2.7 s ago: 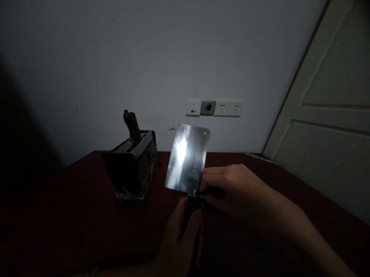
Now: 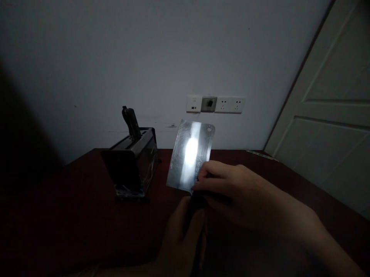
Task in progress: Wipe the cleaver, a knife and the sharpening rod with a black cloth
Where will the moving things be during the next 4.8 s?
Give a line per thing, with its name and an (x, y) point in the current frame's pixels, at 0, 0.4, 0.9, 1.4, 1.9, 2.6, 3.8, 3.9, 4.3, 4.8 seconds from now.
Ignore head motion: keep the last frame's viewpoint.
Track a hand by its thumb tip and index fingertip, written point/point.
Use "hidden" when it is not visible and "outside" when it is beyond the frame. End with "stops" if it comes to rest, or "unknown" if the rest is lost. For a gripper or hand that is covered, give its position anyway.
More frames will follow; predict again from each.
steel cleaver with black handle: (190, 164) (188, 162) (186, 162) (185, 164) (183, 159) (184, 165) (183, 163) (184, 164) (184, 162) (185, 160)
black cloth with white tag: (213, 199) (212, 200) (213, 192) (213, 191) (203, 181) (203, 179) (200, 179) (203, 178) stops
left hand: (206, 206)/(204, 213) (204, 204)/(203, 214) (203, 201)/(202, 210) (203, 200)/(201, 211) (197, 188)/(196, 200) (198, 191)/(198, 202) (197, 189)/(196, 200) stops
right hand: (207, 194)/(198, 196) (207, 198)/(198, 200) (206, 197)/(195, 200) (204, 198)/(205, 203) (195, 182)/(185, 179) (196, 185)/(189, 183) (193, 183)/(188, 181) (196, 183)/(190, 182) (196, 181)/(189, 180) (196, 180)/(189, 179)

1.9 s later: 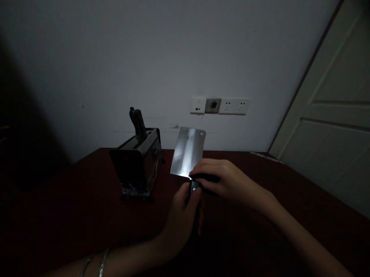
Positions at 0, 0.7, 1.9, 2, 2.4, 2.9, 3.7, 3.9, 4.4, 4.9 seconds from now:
steel cleaver with black handle: (188, 158) (189, 165) (188, 163) (189, 163) (189, 161) (190, 160) (189, 160) (191, 161) (193, 164) (193, 165)
left hand: (201, 187)/(200, 198) (203, 190)/(202, 201) (201, 188)/(200, 199) (202, 188)/(201, 199) (202, 186)/(201, 196) (203, 186)/(202, 196) (201, 185)/(201, 195) (203, 188)/(202, 197) (207, 192)/(205, 202) (207, 193)/(206, 203)
right hand: (199, 181)/(190, 178) (200, 184)/(194, 182) (198, 182)/(193, 180) (201, 182)/(195, 181) (201, 180)/(194, 179) (200, 180)/(194, 178) (200, 179)/(194, 177) (199, 180)/(193, 178) (202, 184)/(196, 183) (202, 185)/(197, 184)

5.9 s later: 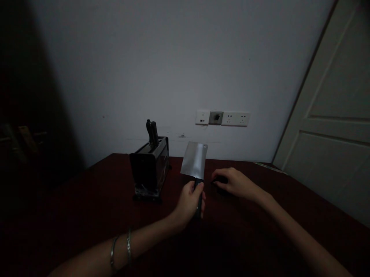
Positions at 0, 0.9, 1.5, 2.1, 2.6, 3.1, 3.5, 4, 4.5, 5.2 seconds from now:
steel cleaver with black handle: (194, 165) (199, 174) (198, 173) (208, 167) (208, 156) (208, 161) (208, 165) (207, 172) (201, 172) (198, 168)
black cloth with white tag: (221, 183) (226, 236) stops
left hand: (206, 181)/(204, 189) (210, 189)/(210, 203) (212, 196)/(207, 203) (211, 196)/(216, 197) (203, 167)/(202, 177) unknown
right hand: (218, 183)/(213, 182) (214, 194)/(209, 206) (210, 190)/(207, 200) (219, 198)/(214, 203) (225, 187)/(223, 190) (203, 184)/(199, 168) (212, 169)/(206, 156) (207, 142)/(209, 136) (199, 141)/(201, 136) (202, 136)/(202, 123)

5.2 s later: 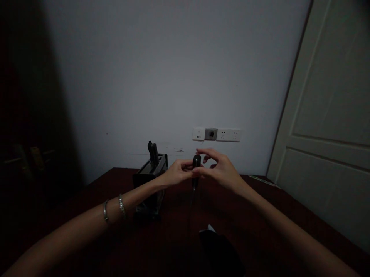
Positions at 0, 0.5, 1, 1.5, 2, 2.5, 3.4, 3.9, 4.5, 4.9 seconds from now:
steel cleaver with black handle: (194, 192) (166, 143) (138, 132) (135, 141) (139, 142) (141, 143) (142, 146) (142, 149) (143, 153) (142, 155)
left hand: (201, 175)/(203, 172) (166, 99)/(170, 101) (139, 91)/(143, 94) (136, 106)/(140, 107) (139, 110)/(142, 110) (142, 113)/(145, 113) (144, 116)/(146, 116) (145, 121)/(148, 120) (145, 127)/(148, 126) (146, 133)/(149, 131)
right hand: (196, 166)/(196, 153) (221, 176)/(218, 176) (224, 193)/(220, 195) (224, 193)/(221, 196) stops

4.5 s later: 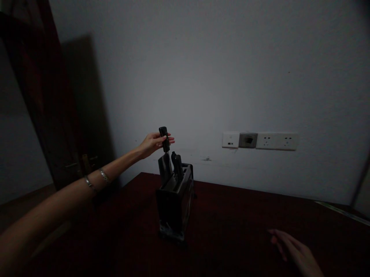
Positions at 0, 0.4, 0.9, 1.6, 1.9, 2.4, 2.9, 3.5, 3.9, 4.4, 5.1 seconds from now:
left hand: (167, 137)/(171, 135) (169, 144)/(172, 141) (167, 148)/(170, 145) (169, 154)/(172, 150) (170, 156)/(172, 152) (170, 159)/(172, 154) (171, 165)/(173, 162) (172, 166)/(173, 162) (170, 168)/(168, 155) (168, 170)/(167, 156) (168, 170)/(166, 158)
right hand: (277, 230)/(269, 234) (278, 232)/(269, 234) (278, 232)/(268, 234) (278, 232)/(268, 234) (276, 233)/(268, 234) (277, 233)/(267, 234) (277, 234)/(268, 235) (276, 235)/(267, 236) (276, 236)/(268, 236) stops

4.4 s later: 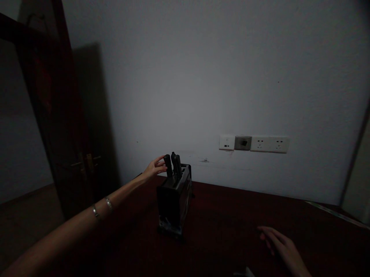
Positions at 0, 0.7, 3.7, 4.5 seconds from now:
narrow knife with black handle: (178, 168) (178, 168) (178, 164) (177, 151)
right hand: (264, 230)/(258, 230) (264, 231)/(259, 231) (174, 159)/(176, 160) (171, 141)/(175, 140)

